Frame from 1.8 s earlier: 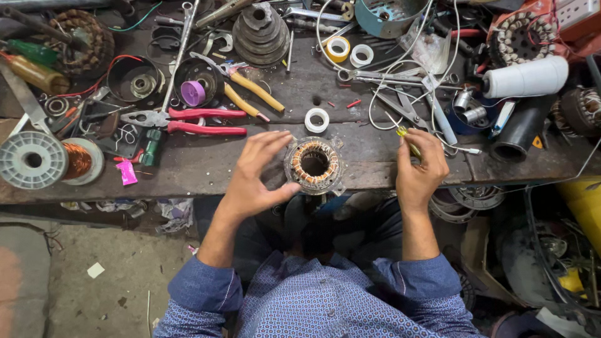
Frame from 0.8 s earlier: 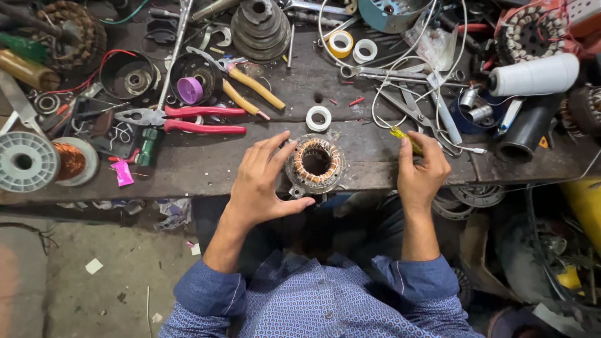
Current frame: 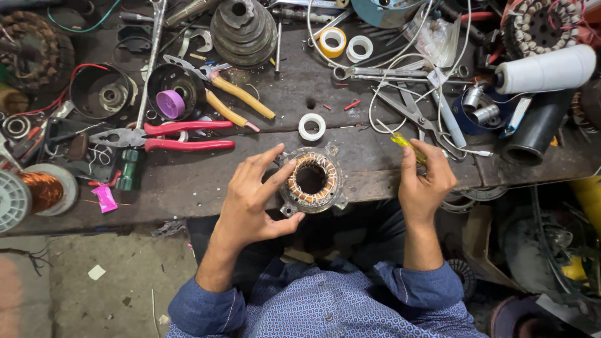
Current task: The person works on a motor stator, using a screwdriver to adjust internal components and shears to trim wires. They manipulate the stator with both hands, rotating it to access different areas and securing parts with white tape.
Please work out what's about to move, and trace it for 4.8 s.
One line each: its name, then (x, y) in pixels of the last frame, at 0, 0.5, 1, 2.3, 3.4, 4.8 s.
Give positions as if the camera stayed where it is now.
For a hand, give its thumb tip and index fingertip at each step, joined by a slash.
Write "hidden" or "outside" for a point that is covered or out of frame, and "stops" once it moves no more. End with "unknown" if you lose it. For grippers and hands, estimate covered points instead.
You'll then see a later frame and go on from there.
small copper-wound motor stator in metal housing: (312, 180) (317, 185) (316, 192) (312, 186) (314, 185) (316, 184)
small yellow-handled screwdriver: (402, 142) (406, 182) (345, 196) (325, 174) (355, 172) (326, 149)
left hand: (301, 214)/(295, 160) (308, 220)/(286, 170) (306, 182)/(306, 165) (303, 172)/(305, 155) (303, 165)/(302, 157) (301, 175)/(300, 168)
right hand: (408, 146)/(414, 142) (396, 182)/(416, 178) (348, 213)/(348, 198) (324, 193)/(326, 179) (349, 175)/(362, 154) (351, 155)/(348, 142)

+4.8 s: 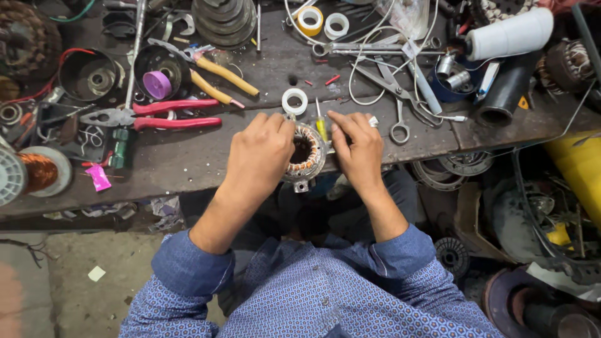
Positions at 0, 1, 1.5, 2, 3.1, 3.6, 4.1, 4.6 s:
left hand: (287, 145)/(286, 137) (279, 129)/(274, 123) (295, 167)/(269, 136) (322, 311)/(348, 222) (298, 178)/(267, 128) (289, 173)/(273, 137) (283, 171)/(272, 136) (279, 169)/(275, 138)
right hand: (334, 125)/(331, 112) (345, 134)/(346, 128) (342, 148)/(344, 143) (349, 148)/(350, 144) (347, 142)/(347, 140) (344, 141)/(345, 140) (340, 144)/(341, 143) (344, 138)/(346, 141)

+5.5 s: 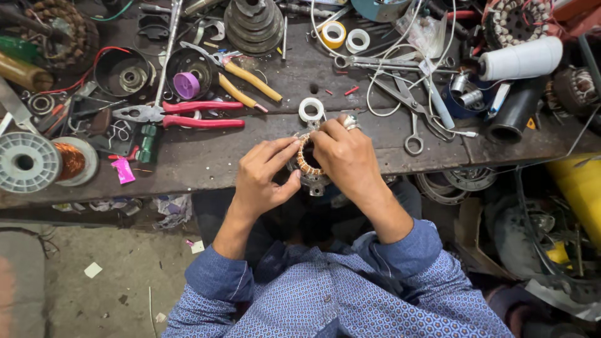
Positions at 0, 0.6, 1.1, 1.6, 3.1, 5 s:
small copper-wound motor stator in metal housing: (315, 158) (316, 156) (317, 161) (318, 163) (314, 160) (322, 145)
left hand: (296, 171)/(297, 142) (298, 172)/(298, 142) (302, 178)/(297, 147) (300, 162)/(299, 145) (309, 131)/(305, 129) (296, 139)/(287, 137)
right hand: (319, 142)/(316, 137) (317, 140)/(319, 133) (376, 136)/(371, 143) (363, 138)/(363, 145) (334, 162)/(342, 145) unknown

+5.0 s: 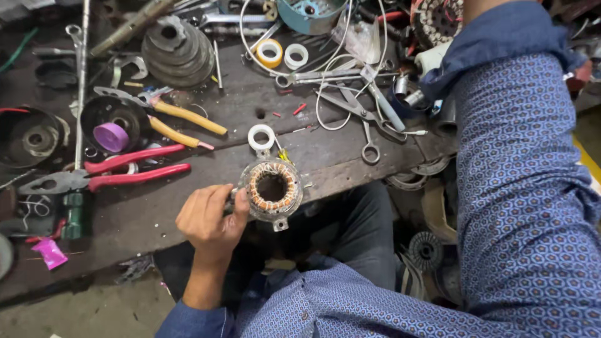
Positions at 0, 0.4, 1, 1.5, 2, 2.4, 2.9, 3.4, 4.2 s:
small copper-wound motor stator in metal housing: (271, 189) (257, 197) (245, 214) (245, 214) (257, 206) (254, 211) (278, 201) (285, 190) (285, 192)
large steel shears: hidden hidden (242, 246) (294, 220) (317, 205) (314, 201) (327, 219) (343, 229) (344, 240)
left hand: (242, 188)/(231, 187) (231, 194)/(220, 194) (260, 256)/(266, 255) (303, 245)/(288, 248) (252, 194)/(239, 179) (256, 231)/(221, 192) (271, 220)/(246, 200) (276, 207)/(267, 200) (283, 218)/(271, 209)

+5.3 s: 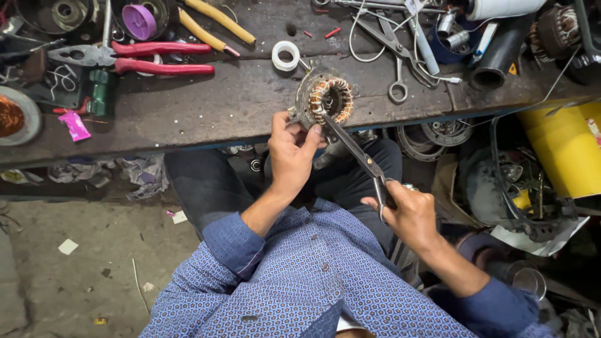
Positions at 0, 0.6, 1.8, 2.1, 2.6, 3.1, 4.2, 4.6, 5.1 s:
large steel shears: (365, 161) (368, 156) (371, 162) (370, 164) (367, 162) (364, 160) (375, 158) (372, 155) (376, 150)
left hand: (319, 126)/(303, 115) (322, 138)/(317, 74) (321, 134)/(313, 79) (320, 133)/(313, 79) (325, 132)/(311, 79) (319, 127)/(305, 78) (322, 132)/(306, 82) (323, 130)/(307, 82) (322, 126)/(305, 81)
right hand: (365, 201)/(390, 193) (369, 192)/(389, 183) (368, 207)/(400, 194) (368, 208)/(401, 201) (362, 196)/(391, 195) (358, 200)/(384, 186) (377, 194)/(410, 195) (374, 179)/(402, 190) (371, 192)/(401, 176)

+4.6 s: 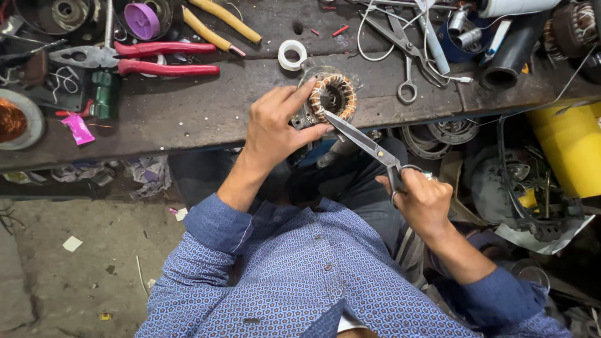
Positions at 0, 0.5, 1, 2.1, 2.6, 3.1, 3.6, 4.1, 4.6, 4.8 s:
small copper-wound motor stator in metal housing: (330, 99) (330, 98) (331, 101) (330, 97) (328, 96) (324, 98) (327, 100) (319, 91) (319, 105) (319, 105)
large steel shears: (378, 153) (382, 147) (386, 152) (394, 142) (380, 154) (368, 164) (364, 164) (367, 159) (374, 167) (375, 160)
left hand: (328, 128)/(313, 78) (328, 124)/(311, 77) (327, 129)/(313, 80) (330, 116)/(307, 77) (308, 105)/(309, 99) (309, 103)/(305, 98) (308, 105)/(306, 104) (298, 103)/(297, 93) outside/(288, 337) outside
right hand: (379, 178)/(409, 189) (376, 190)/(407, 174) (390, 195)/(423, 183) (378, 181)/(394, 180) (367, 190)/(380, 190) (359, 193)/(374, 192) (355, 193)/(368, 190) (357, 190)/(370, 188) (358, 193)/(368, 191) (360, 187)/(370, 186)

